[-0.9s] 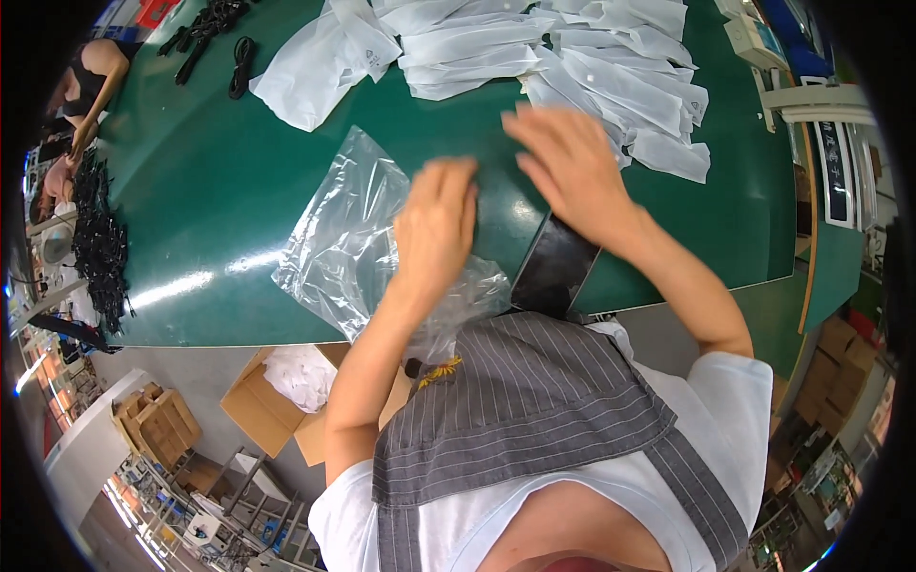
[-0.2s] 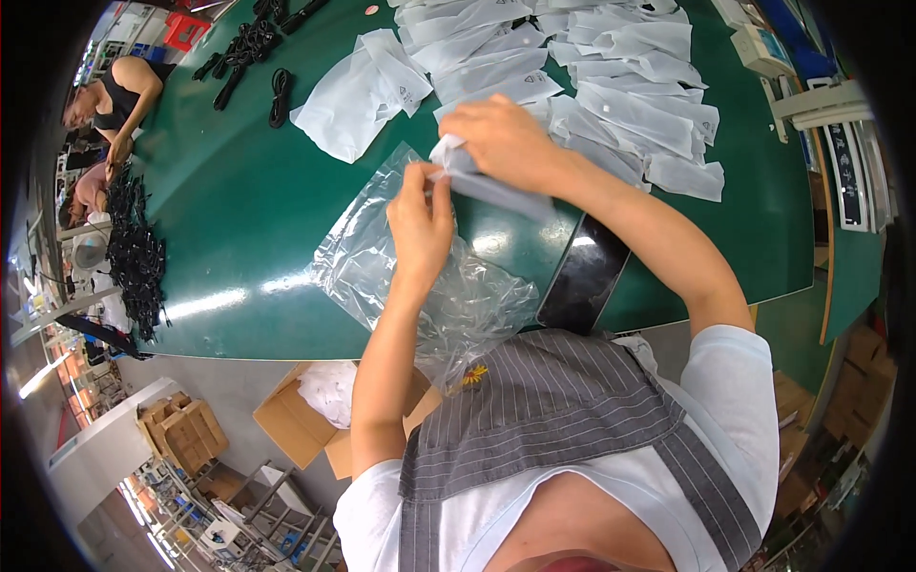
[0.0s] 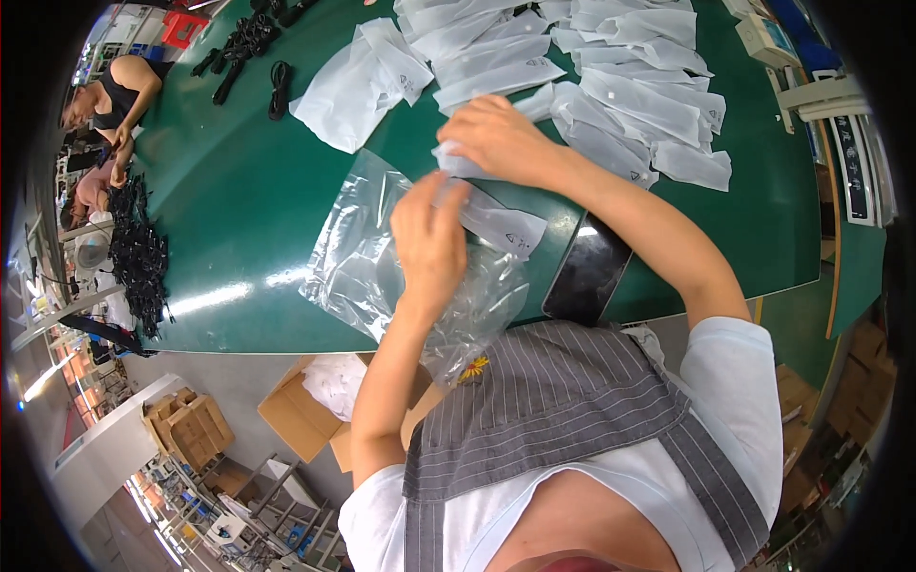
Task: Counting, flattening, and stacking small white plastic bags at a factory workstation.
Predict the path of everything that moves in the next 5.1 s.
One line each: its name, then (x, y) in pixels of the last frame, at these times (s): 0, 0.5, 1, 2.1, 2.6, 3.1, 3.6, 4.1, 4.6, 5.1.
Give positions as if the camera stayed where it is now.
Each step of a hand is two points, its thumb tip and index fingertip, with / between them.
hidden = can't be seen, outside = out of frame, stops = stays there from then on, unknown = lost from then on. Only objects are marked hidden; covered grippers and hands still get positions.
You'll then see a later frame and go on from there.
large clear plastic bag: (401, 265) (401, 265) (401, 265) (401, 265) (401, 265) (401, 265) (402, 247) (395, 266) (398, 244) (384, 262)
stack of small white bags: (490, 217) (494, 183) (500, 196) (486, 154) (479, 162) (483, 140) (484, 130) (510, 289) (386, 235) (347, 207)
small white plastic bag: (522, 109) (522, 109) (477, 128) hidden hidden hidden hidden hidden hidden hidden
left hand: (455, 214)/(462, 190) (503, 214)/(515, 196) (524, 221)/(522, 176) (516, 189)/(494, 138) (514, 197)/(489, 129) (506, 185)/(457, 130) (519, 326)/(491, 274) (454, 279)/(454, 270) (416, 348)/(386, 324) (424, 361)/(434, 350)
right hand: (466, 146)/(453, 134) (538, 178)/(520, 155) (531, 128)/(518, 118) (522, 61)/(511, 52) (503, 125)/(486, 117) (498, 163)/(516, 115) (491, 151)/(480, 86) (544, 321)/(497, 245) (413, 275)/(391, 190) (359, 232)/(346, 167)

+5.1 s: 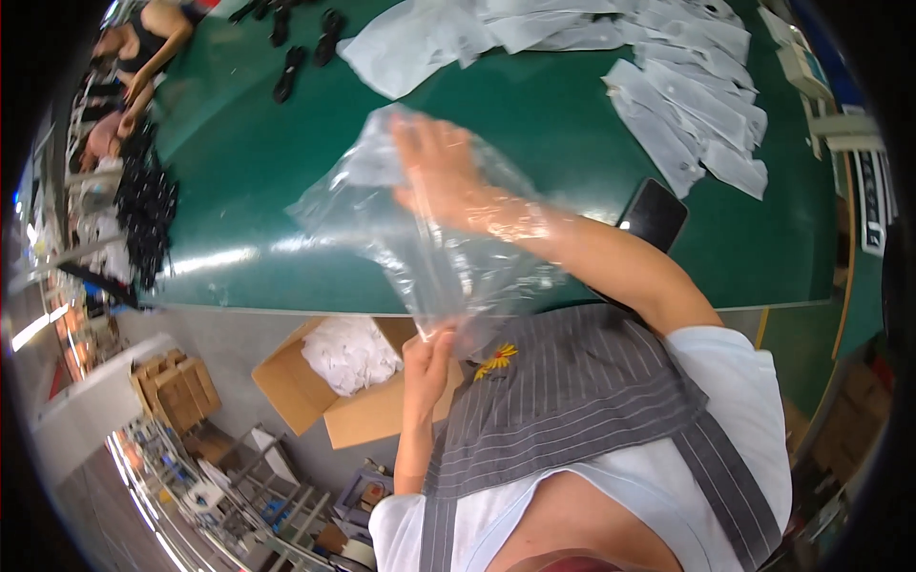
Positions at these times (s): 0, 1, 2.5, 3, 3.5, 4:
large clear plastic bag: (422, 222) (393, 202) stops
stack of small white bags: hidden (620, 121) (583, 135) (584, 147) (584, 152) (568, 131)
small white plastic bag: hidden hidden (540, 46) (561, 76) hidden hidden
left hand: (453, 332)/(464, 322) outside (604, 164)/(604, 126) (608, 175)/(596, 121) (612, 193)/(607, 134) (595, 170)/(589, 114)
right hand: (400, 186)/(399, 115) (600, 103)/(602, 93) (609, 105)/(600, 95) (612, 94)/(595, 81) (518, 84)/(517, 77) (576, 76)/(565, 76)

